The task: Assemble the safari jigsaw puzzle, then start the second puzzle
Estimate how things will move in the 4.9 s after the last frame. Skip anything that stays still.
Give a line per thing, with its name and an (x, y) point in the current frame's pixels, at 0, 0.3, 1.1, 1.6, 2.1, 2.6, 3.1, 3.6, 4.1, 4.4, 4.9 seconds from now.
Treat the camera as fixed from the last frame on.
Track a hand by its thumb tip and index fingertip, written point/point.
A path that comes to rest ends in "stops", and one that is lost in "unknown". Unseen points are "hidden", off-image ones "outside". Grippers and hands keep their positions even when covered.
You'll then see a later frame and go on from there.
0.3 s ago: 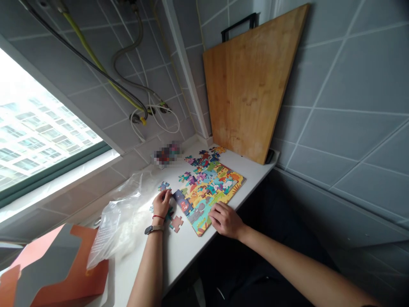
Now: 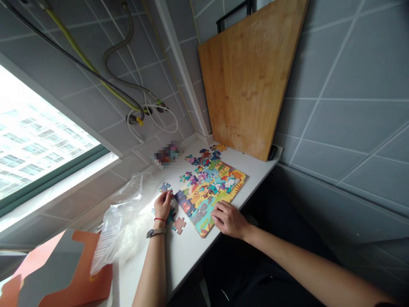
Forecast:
red and teal puzzle piece: hidden hidden hidden (210, 166) (202, 210) (200, 225) (202, 228) (194, 222) stops
left hand: (171, 191)/(173, 192) (169, 191)/(172, 192) (176, 194)/(180, 194) (189, 196)/(192, 194) (205, 213)/(205, 211) (197, 223)/(195, 220) (193, 225)/(194, 225) (193, 226)/(191, 218) (194, 226)/(194, 220) stops
right hand: (215, 215)/(213, 220) (208, 184)/(206, 184) (207, 165)/(208, 159) (210, 166)/(202, 166) (209, 206)/(198, 209) (206, 228)/(197, 223) (206, 233)/(198, 226) (198, 220)/(191, 218) (199, 219)/(191, 220) (200, 219)/(192, 219) (200, 211)/(192, 212)

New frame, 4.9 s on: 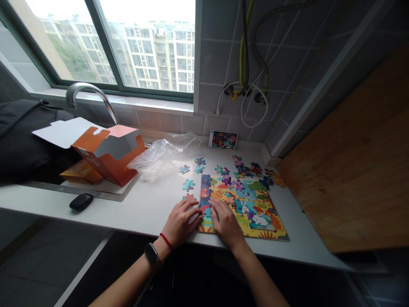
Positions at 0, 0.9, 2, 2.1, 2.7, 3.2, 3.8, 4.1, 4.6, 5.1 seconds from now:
reddish-brown puzzle piece: (189, 198) hidden hidden hidden hidden hidden (190, 201) (191, 199) (205, 182) (224, 196)
left hand: (200, 214)/(202, 213) (193, 211)/(201, 205) (200, 216)/(205, 209) (201, 216)/(205, 211) (200, 217)/(206, 210) (193, 211)/(196, 201) (188, 206)/(189, 193) (191, 202)/(193, 191) (206, 180)/(204, 177) (223, 193)/(221, 192)
right hand: (214, 210)/(207, 202) (221, 214)/(209, 208) (216, 223)/(213, 224) (216, 224)/(213, 224) (215, 225)/(213, 225) (223, 220)/(220, 227) (229, 219)/(229, 227) (229, 221)/(229, 228) (227, 221)/(227, 228) (231, 210)/(223, 212)

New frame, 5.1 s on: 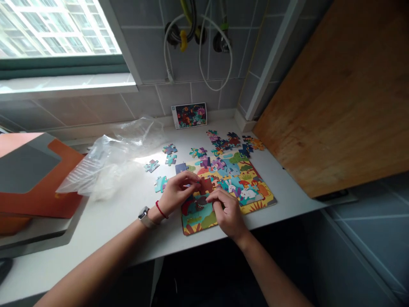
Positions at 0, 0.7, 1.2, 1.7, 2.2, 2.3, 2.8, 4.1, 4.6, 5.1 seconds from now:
reddish-brown puzzle piece: (205, 185) (214, 184) (212, 184) (223, 172) (216, 177) (214, 175) (212, 181) (218, 180) (236, 163) (214, 187)
left hand: (202, 185)/(200, 183) (203, 187)/(199, 184) (199, 183)/(195, 182) (198, 184)/(201, 179) (199, 185)/(198, 184) (198, 184)/(195, 184) (207, 200)/(200, 201) (204, 193)/(204, 176) (176, 171)/(184, 159) (186, 179)/(196, 186)
right hand: (216, 200)/(208, 206) (213, 201)/(204, 195) (212, 203)/(202, 199) (215, 205)/(209, 184) (208, 209)/(199, 198) (209, 206)/(200, 201) (215, 203)/(210, 181) (220, 198)/(217, 180) (231, 192)/(231, 173) (223, 196)/(211, 197)

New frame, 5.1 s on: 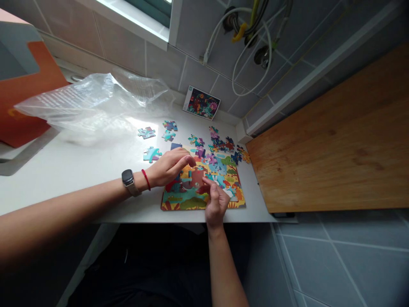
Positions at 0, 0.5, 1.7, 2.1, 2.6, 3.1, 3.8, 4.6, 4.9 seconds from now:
reddish-brown puzzle piece: (198, 177) (199, 175) (197, 186) (253, 180) stops
light blue patterned puzzle piece: (146, 132) (146, 132) (146, 132) (146, 132) (146, 132) (146, 132) (146, 132) (149, 133) (164, 148)
left hand: (192, 158)/(193, 169) (195, 167)/(195, 170) (196, 174)/(199, 175) (196, 178)/(200, 179) (197, 181)/(200, 184) (198, 181)/(199, 184) (193, 157)/(194, 157) (158, 144)/(154, 129) (173, 146)/(163, 134)
right hand: (214, 186)/(201, 184) (210, 185)/(202, 176) (209, 187)/(198, 196) (246, 187)/(245, 180) (233, 187)/(228, 183) (232, 187)/(226, 183) (230, 189)/(223, 184) (239, 193)/(230, 187) (239, 193)/(230, 187)

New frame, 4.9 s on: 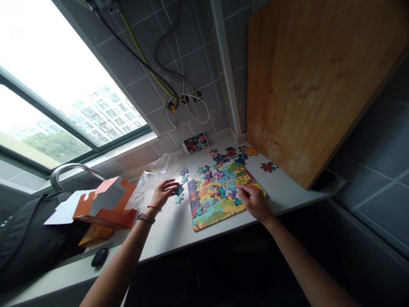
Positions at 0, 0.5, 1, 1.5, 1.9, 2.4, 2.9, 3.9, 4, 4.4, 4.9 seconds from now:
light blue patterned puzzle piece: (179, 189) (201, 210) (202, 211) (203, 215) (200, 220) (189, 203) (176, 208) (175, 212) stops
left hand: (178, 186)/(175, 182) (199, 206)/(199, 201) (196, 206)/(197, 201) (200, 223)/(198, 212) (197, 227)/(196, 215) (188, 210)/(185, 200) (174, 213)/(171, 206) (181, 197)/(182, 187) (182, 194)/(183, 185) (182, 191)/(184, 186) (184, 191)/(186, 188)
right hand: (238, 189)/(232, 189) (238, 189)/(232, 189) (237, 189)/(232, 189) (237, 189)/(232, 189) (237, 189)/(232, 190) (238, 190)/(232, 190) (237, 190)/(232, 189) (234, 190)/(232, 189) (234, 189)/(232, 188) (229, 185)/(229, 184) (184, 177)/(184, 175)

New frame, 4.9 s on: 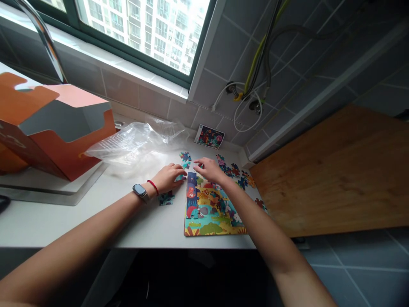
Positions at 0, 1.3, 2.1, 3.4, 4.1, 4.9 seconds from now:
dark blue and green puzzle piece: (185, 157) (191, 159) (198, 179) stops
left hand: (184, 180)/(187, 177) (188, 177)/(189, 174) (193, 177)/(198, 175) (196, 179)/(197, 172) (196, 181)/(197, 180) (196, 184)/(191, 183)
right hand: (195, 167)/(194, 163) (194, 155)/(194, 157) (203, 184)/(202, 177) (202, 192)/(200, 184) (201, 187)/(202, 186) (200, 188)/(202, 186)

